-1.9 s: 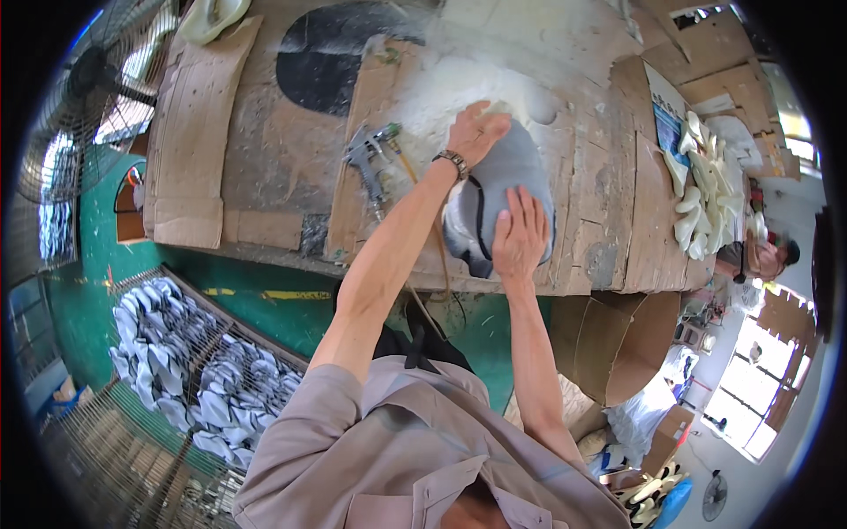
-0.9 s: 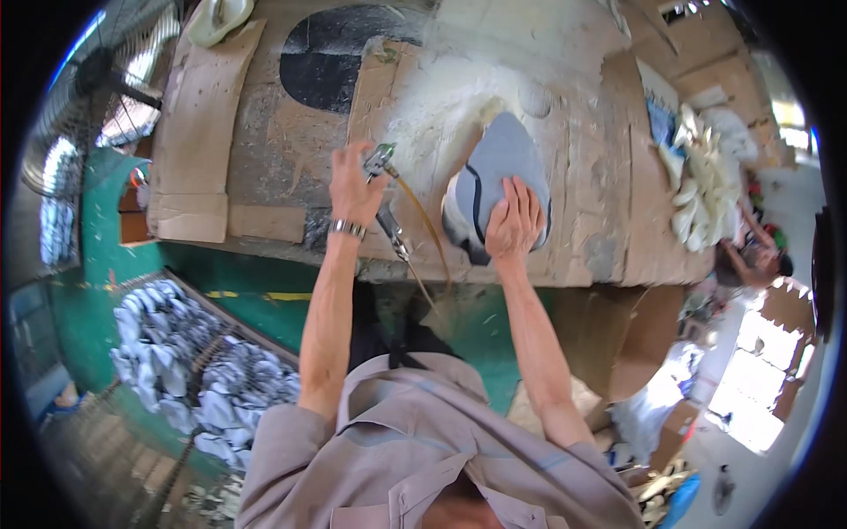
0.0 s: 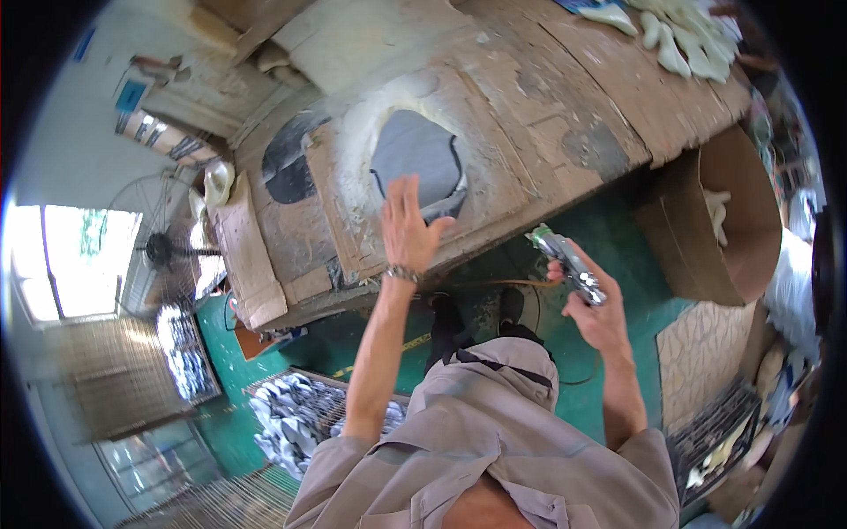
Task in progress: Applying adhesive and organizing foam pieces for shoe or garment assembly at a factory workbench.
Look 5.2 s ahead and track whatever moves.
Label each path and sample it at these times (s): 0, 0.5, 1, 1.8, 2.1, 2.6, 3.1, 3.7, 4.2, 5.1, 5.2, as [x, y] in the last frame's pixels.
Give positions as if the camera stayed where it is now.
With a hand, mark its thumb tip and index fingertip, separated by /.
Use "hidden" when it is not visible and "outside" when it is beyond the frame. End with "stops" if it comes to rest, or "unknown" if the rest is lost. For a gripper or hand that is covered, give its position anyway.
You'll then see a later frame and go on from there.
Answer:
metal spray gun with green collar: [569, 264] [636, 336] [647, 353] [540, 376] [494, 435] [333, 450] [349, 506] [532, 486] [598, 421] [621, 335] [620, 321]
left hand: [447, 218]/[413, 178] [419, 210]/[405, 162] [419, 214]/[408, 162] [411, 360]/[400, 348] [416, 392]/[413, 390] [397, 356]/[395, 351] [400, 386]/[400, 383] [376, 243]/[366, 227] [395, 171]/[393, 153] [360, 283]/[362, 279] [365, 304]/[365, 300]
right hand: [574, 299]/[564, 243] [635, 367]/[639, 301] [642, 383]/[651, 317] [543, 399]/[557, 322] [494, 451]/[503, 382] [363, 462]/[323, 408] [364, 513]/[328, 485] [523, 500]/[541, 463] [597, 438]/[605, 387] [620, 362]/[614, 285] [616, 363]/[601, 291]

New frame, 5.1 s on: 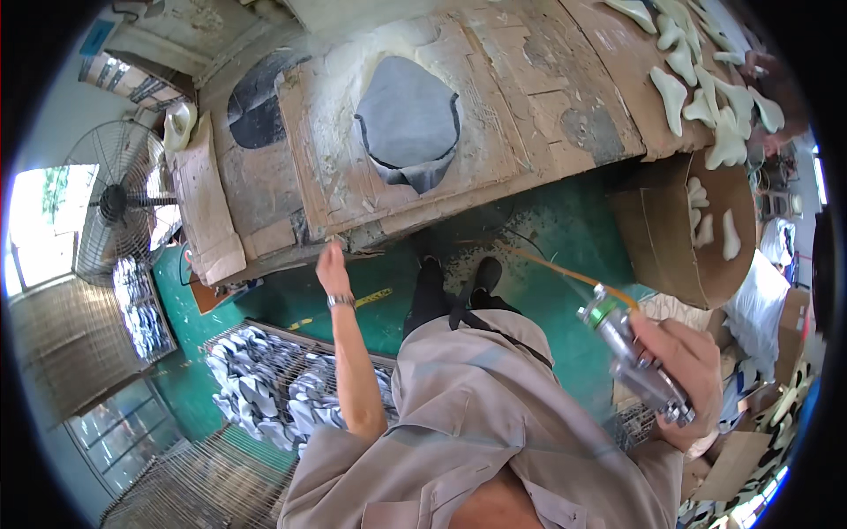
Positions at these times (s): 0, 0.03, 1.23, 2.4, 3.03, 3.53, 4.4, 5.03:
metal spray gun with green collar: [637, 357] [640, 346] [688, 335] [672, 333] [606, 367] [471, 435] [407, 493] [614, 411]
gray fabric piece with black trim: [408, 114] [408, 114] [411, 109] [532, 73] stops
left hand: [329, 244]/[330, 238] [332, 266]/[332, 261] [379, 133]/[374, 123] [356, 229]/[339, 216] [391, 336]/[391, 335] [367, 327]/[368, 326] [368, 311]/[370, 307] [369, 141]/[345, 136]
right hand: [630, 381]/[638, 308] [625, 381]/[628, 314] [684, 351]/[697, 294] [659, 359]/[675, 288] [600, 392]/[609, 329] [478, 448]/[476, 399] [407, 506]/[416, 468] [602, 428]/[627, 378]

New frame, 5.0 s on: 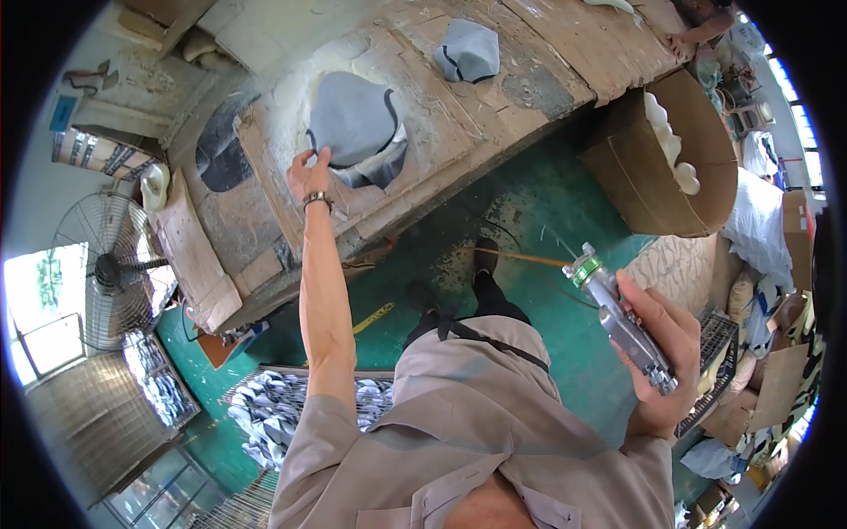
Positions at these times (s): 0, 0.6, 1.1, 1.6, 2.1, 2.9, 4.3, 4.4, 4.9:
metal spray gun with green collar: [622, 321] [644, 235] [607, 181] [622, 159] [670, 186] [648, 181] [632, 196] [604, 212] [541, 225]
gray fabric piece with black trim: [353, 120] [346, 117] [348, 117] [348, 117] [348, 117] outside [496, 36] stops
left hand: [326, 150]/[303, 152] [314, 153]/[302, 157] [298, 240]/[311, 232] [315, 187]/[307, 176] [330, 166]/[319, 150] outside [357, 125]/[335, 106] [349, 95]/[333, 74] [285, 170]/[281, 166]
right hand: [617, 347]/[623, 278] [650, 262]/[633, 199] [608, 225]/[580, 136] [638, 177]/[617, 117] [683, 208]/[660, 147] [659, 212]/[646, 146] [637, 218]/[628, 151] [613, 235]/[602, 168] [551, 253]/[536, 175]

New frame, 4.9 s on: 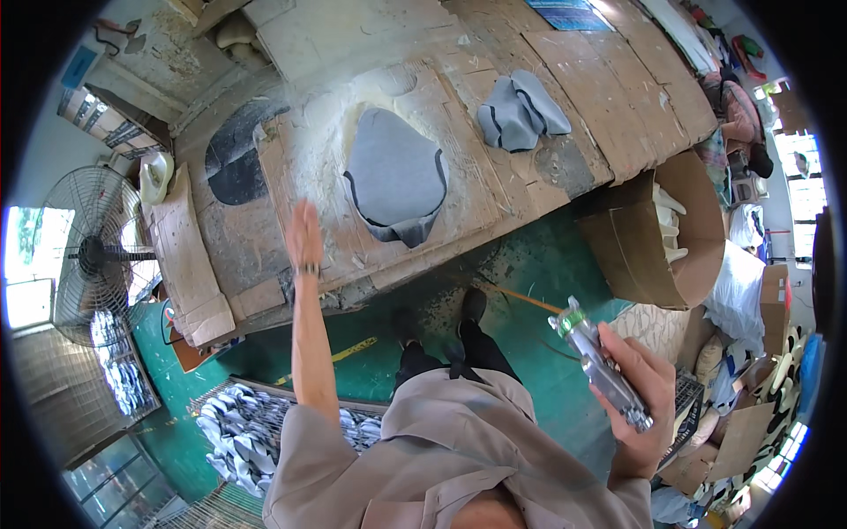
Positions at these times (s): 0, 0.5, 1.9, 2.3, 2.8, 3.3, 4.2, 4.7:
metal spray gun with green collar: [600, 366] [540, 431] outside [530, 516] [617, 469] [652, 418] [615, 374] [620, 376]
left hand: [310, 207]/[303, 198] [363, 371]/[367, 378] [357, 368]/[366, 372] [372, 371]/[379, 374] [387, 392]/[393, 394] [391, 372]/[395, 377] [387, 321]/[394, 320] [321, 246]/[317, 237]
right hand: [600, 386]/[607, 328] [532, 460]/[542, 394] outside/[420, 525] [536, 518]/[535, 502] [617, 473]/[625, 453] [646, 429]/[662, 393] [607, 382]/[625, 326] [621, 387]/[628, 332]

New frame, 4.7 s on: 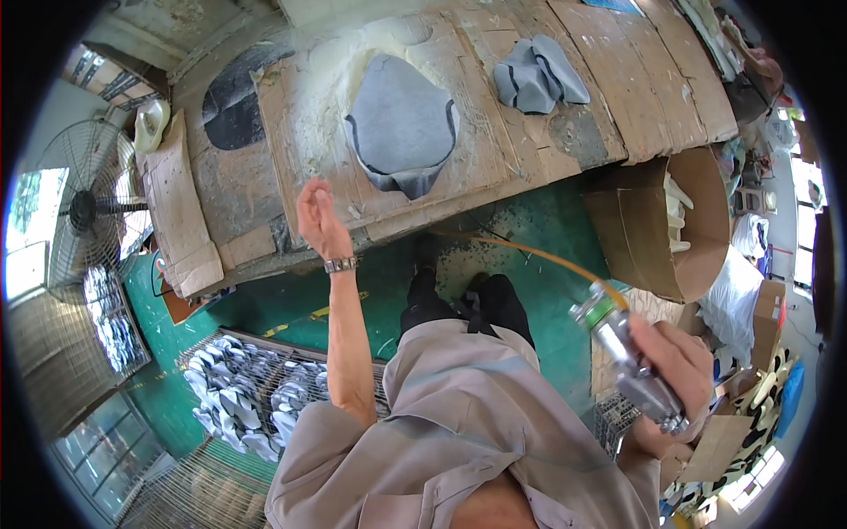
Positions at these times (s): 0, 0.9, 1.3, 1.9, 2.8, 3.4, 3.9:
metal spray gun with green collar: [630, 360] [694, 292] [676, 304] [708, 303] [635, 359] [498, 466] [363, 494]
gray fabric piece with black trim: [401, 116] [449, 61] [590, 15] [589, 65] stops
left hand: [319, 191]/[316, 181] [445, 17]/[441, 5] [599, 24]/[593, 13] [475, 238]/[467, 229] [365, 301]/[367, 297] [350, 335]/[353, 333] [355, 325]/[358, 322]
right hand: [628, 373]/[645, 312] [694, 318]/[702, 260] [673, 328]/[685, 281] [709, 314]/[709, 276] [627, 391]/[649, 320] [510, 483]/[511, 441] [388, 512]/[344, 464]

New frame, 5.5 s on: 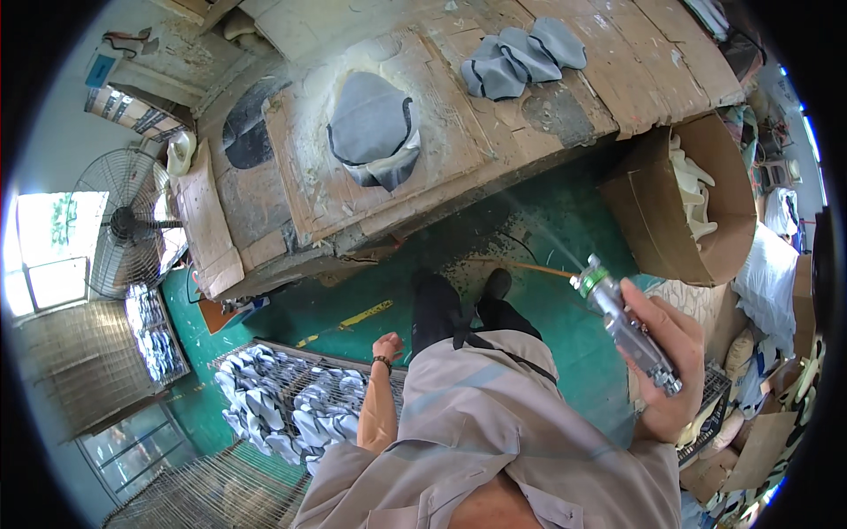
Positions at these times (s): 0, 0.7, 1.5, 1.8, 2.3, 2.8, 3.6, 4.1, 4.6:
metal spray gun with green collar: [626, 328] [592, 239] [627, 264] [659, 299] [664, 282] [649, 296] [668, 314] [525, 289] [273, 360]
gray fabric piece with black trim: [369, 119] [369, 119] [369, 119] [373, 116] [463, 48] [607, 81] [584, 110] stops
left hand: [396, 333]/[397, 331] [395, 289]/[396, 288] [342, 152]/[328, 139] [345, 155]/[339, 146] [431, 20]/[426, 13] [586, 85]/[580, 77] [387, 333]/[385, 334] [382, 323]/[386, 321] [374, 322]/[378, 320]
right hand: [630, 349]/[630, 284] [603, 268]/[590, 192] [631, 291]/[631, 200] [661, 333]/[666, 239] [653, 306]/[670, 244] [639, 334]/[662, 269] [663, 347]/[673, 270] [533, 327]/[522, 226] [302, 381]/[242, 301]

